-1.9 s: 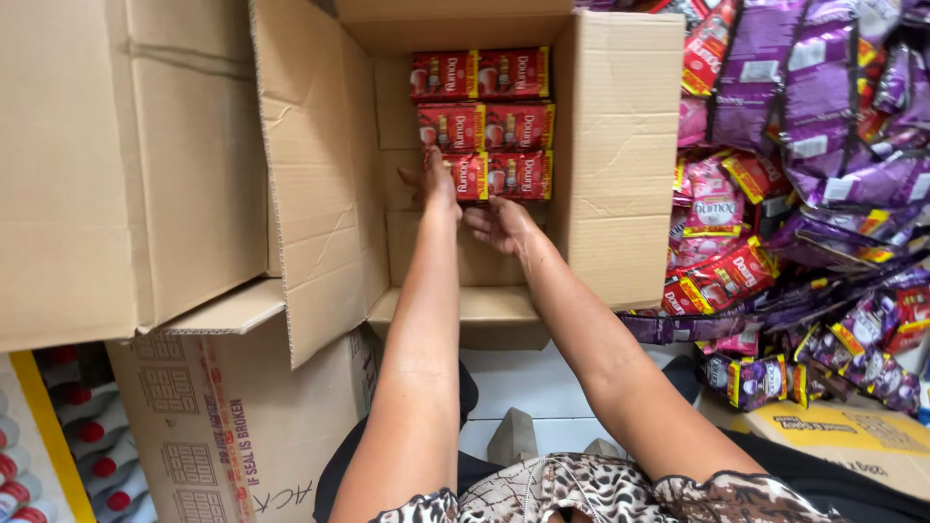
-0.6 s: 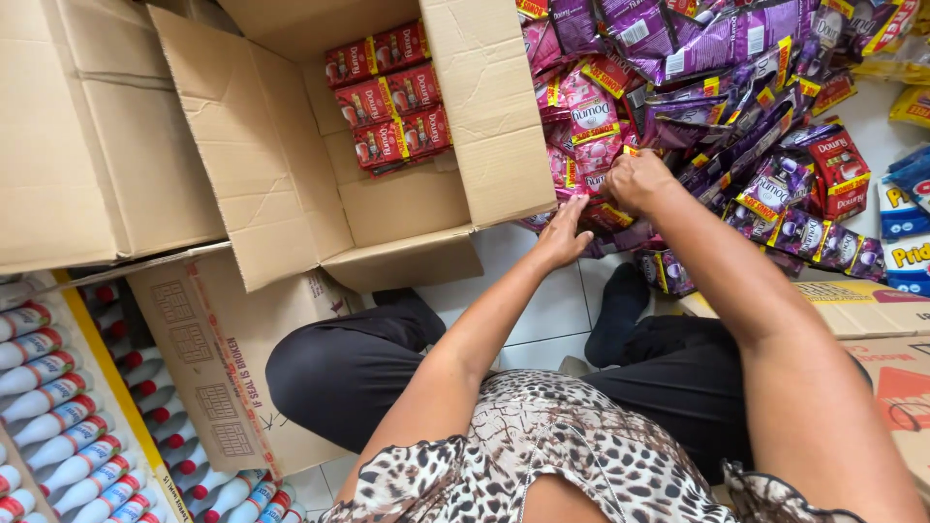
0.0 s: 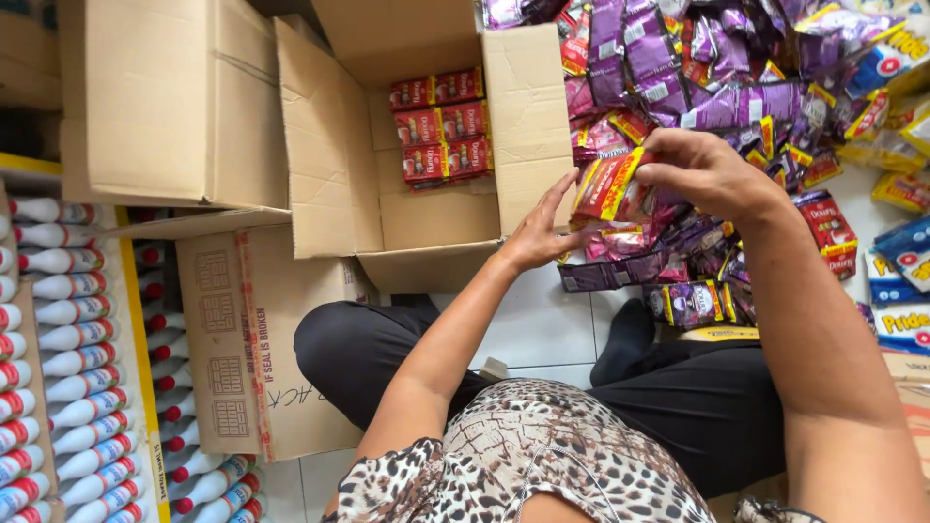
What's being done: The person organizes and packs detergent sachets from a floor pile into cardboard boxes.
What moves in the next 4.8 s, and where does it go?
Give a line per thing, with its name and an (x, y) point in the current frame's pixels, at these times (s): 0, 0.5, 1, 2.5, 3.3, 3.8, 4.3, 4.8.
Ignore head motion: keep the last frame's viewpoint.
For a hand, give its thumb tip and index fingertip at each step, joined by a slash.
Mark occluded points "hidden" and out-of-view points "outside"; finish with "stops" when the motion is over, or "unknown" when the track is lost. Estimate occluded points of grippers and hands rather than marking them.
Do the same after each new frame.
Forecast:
red Downy sachet strip: (610, 189) (618, 160) (610, 164) (604, 200) (564, 178) (567, 177) (567, 172) (538, 172)
left hand: (593, 247)/(577, 170) (576, 195)/(575, 168) (562, 176)/(570, 167) (549, 180)/(560, 178) (551, 131)/(572, 131) (561, 150)/(559, 113) (544, 131)/(540, 124) (494, 128)/(491, 120)
right hand: (638, 181)/(629, 179) (672, 120)/(670, 120) (654, 121)/(645, 124) (660, 168)/(658, 166) (588, 186)/(586, 128) (595, 173)/(590, 172) (580, 206)/(572, 184) (591, 220)/(582, 222)

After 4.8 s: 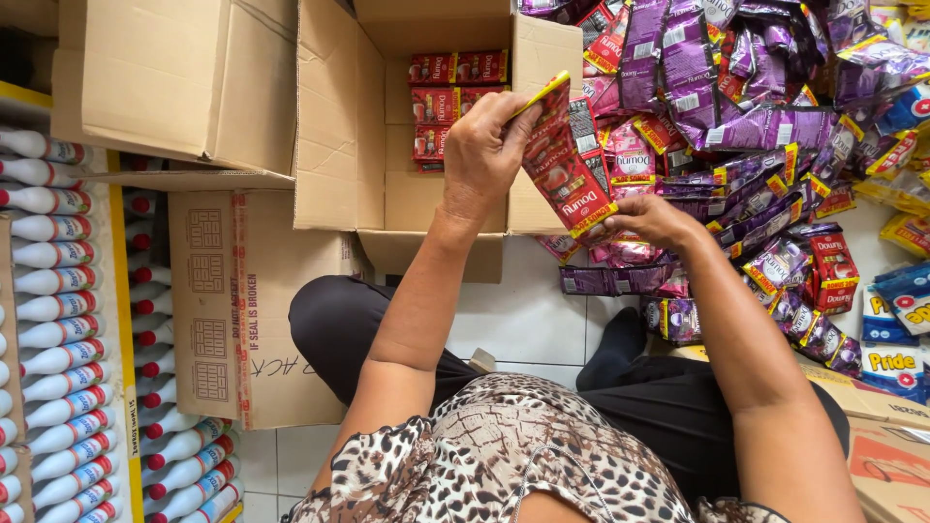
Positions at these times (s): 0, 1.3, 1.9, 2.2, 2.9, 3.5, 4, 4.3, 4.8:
red Downy sachet strip: (564, 163) (557, 168) (579, 213) (580, 201) (566, 186) (530, 177) (527, 190) (541, 194) (552, 210)
left hand: (537, 109)/(534, 100) (518, 123)/(516, 118) (560, 193)/(559, 180) (570, 180)/(567, 167) (539, 141)/(537, 136) (485, 131)/(479, 129) (475, 145)/(470, 138) (505, 165)/(500, 162) (543, 204)/(538, 195)
right hand: (607, 220)/(597, 221) (592, 234)/(595, 230) (580, 196)/(591, 180) (586, 173)/(610, 145) (589, 213)/(590, 161) (589, 234)/(588, 227) (600, 221)/(595, 201) (592, 203)/(581, 177) (570, 192)/(570, 177)

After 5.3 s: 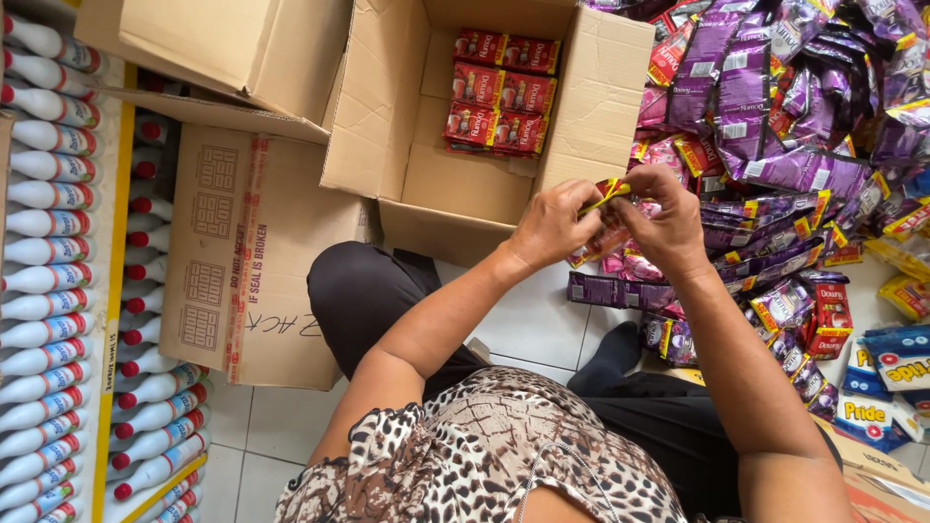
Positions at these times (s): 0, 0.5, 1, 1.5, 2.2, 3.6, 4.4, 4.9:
red Downy sachet strip: (604, 218) (608, 209) (581, 231) (633, 202) (619, 189) (566, 172) (479, 164) (477, 160)
left hand: (598, 211)/(593, 201) (606, 188)/(608, 175) (598, 166)/(594, 151) (627, 202)/(611, 165) (546, 228)/(549, 183) (512, 191)/(517, 205) (461, 140)/(464, 134) (445, 151)/(452, 154)
right hand: (615, 202)/(627, 179) (576, 242)/(606, 163) (566, 240)/(577, 201) (630, 203)/(629, 184) (635, 186)/(625, 167) (567, 172)/(563, 160) (510, 206)/(511, 175) (510, 158)/(521, 150)

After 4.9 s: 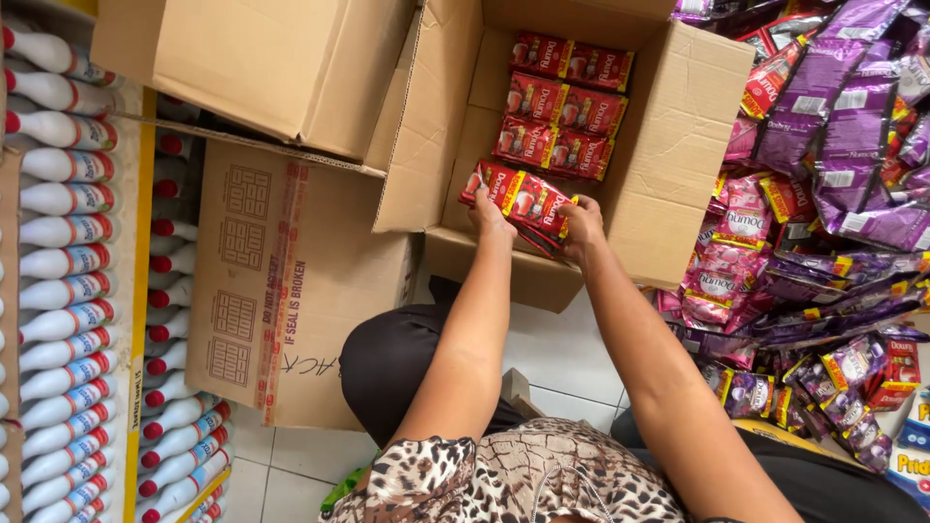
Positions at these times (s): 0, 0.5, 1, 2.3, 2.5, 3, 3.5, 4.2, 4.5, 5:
red Downy sachet strip: (520, 200) (541, 189) (543, 195) (562, 193) stops
purple sachet strip: (705, 343) (705, 343) (705, 343) (705, 343) (705, 343) (681, 326) (712, 335) (862, 341) (814, 312) (732, 295)
long purple sachet strip with barcodes: (886, 228) (886, 228) (886, 228) (886, 228) (886, 228) (886, 228) (886, 228) (886, 228) (886, 228) (918, 252)
left hand: (484, 184)/(490, 184) (506, 192)/(516, 187) (505, 196)/(519, 194) (580, 184)/(563, 167) (680, 218)/(689, 203) (678, 331)/(687, 310) (733, 373)/(747, 332) (643, 344)/(650, 309) (686, 339)/(694, 295) (823, 221)/(782, 190)
right hand: (559, 205)/(571, 193) (573, 199)/(608, 171) (563, 214)/(546, 219) (808, 292)/(801, 282) (771, 320)/(769, 307) (733, 311)/(729, 318) (747, 360)/(737, 338) outside outside (851, 278)/outside

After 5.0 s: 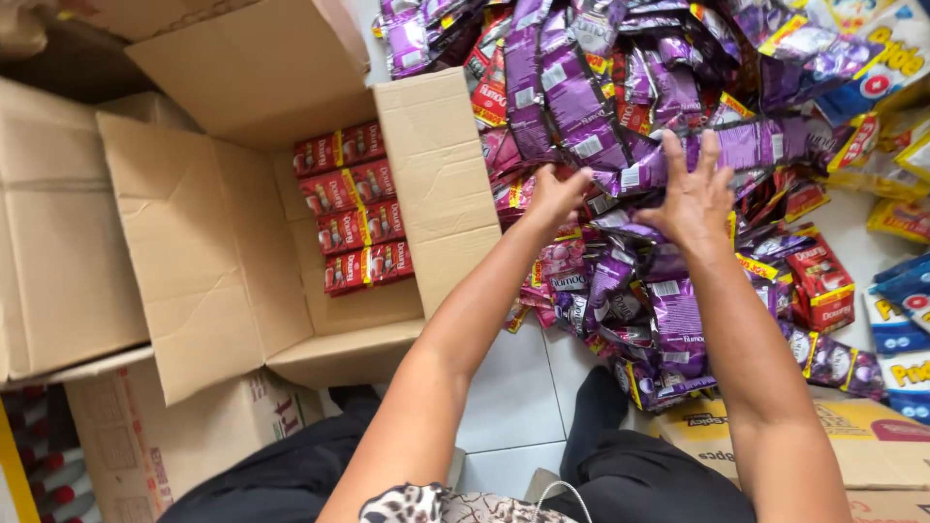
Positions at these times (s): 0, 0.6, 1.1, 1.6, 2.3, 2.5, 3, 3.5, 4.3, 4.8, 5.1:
long purple sachet strip with barcodes: (712, 153) (733, 117) (749, 94) (768, 85) (673, 99) stops
red Downy sachet strip: hidden (594, 173) (602, 158) (611, 192) (430, 267) (499, 304) (474, 261) (532, 261) (515, 285) (474, 327) (483, 312)
left hand: (593, 175)/(560, 161) (666, 91)/(656, 72) (606, 167)/(585, 169) (539, 176)/(524, 177) (320, 248)/(315, 241) (383, 285)/(361, 235) (467, 308)/(450, 249) (480, 335)/(490, 296) (463, 301)/(474, 280) (463, 290)/(475, 247) (466, 303)/(472, 264)
right hand: (644, 214)/(671, 133) (704, 97)/(759, 46) (695, 104)/(675, 85) (706, 141)/(704, 96) (507, 267)/(490, 255) (515, 232)/(500, 228) (530, 196)/(513, 191) (651, 142)/(610, 126) (647, 221)/(608, 188) (555, 283)/(535, 276) (543, 274)/(528, 272)

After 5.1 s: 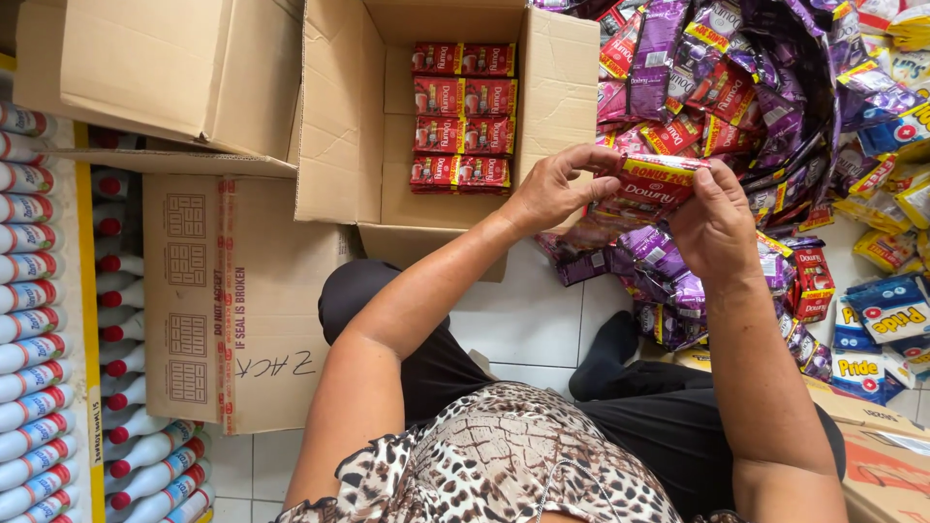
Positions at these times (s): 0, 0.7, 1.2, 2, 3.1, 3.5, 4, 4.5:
red Downy sachet strip: (639, 193) (658, 215) (644, 224) (684, 189) (691, 195) (623, 196) (586, 181) (557, 174)
left hand: (615, 188)/(619, 162) (605, 177)/(607, 152) (635, 218)/(650, 167) (616, 223)/(623, 207) (616, 218)/(615, 207) (601, 177)/(602, 169) (529, 138)/(537, 135) (484, 135)/(489, 127)
right hand: (703, 173)/(694, 166) (766, 196)/(748, 206) (708, 194)/(694, 201) (778, 147)/(767, 145) (798, 156)/(795, 171) (655, 199)/(640, 194) (584, 217)/(619, 182) (591, 191)/(601, 153)

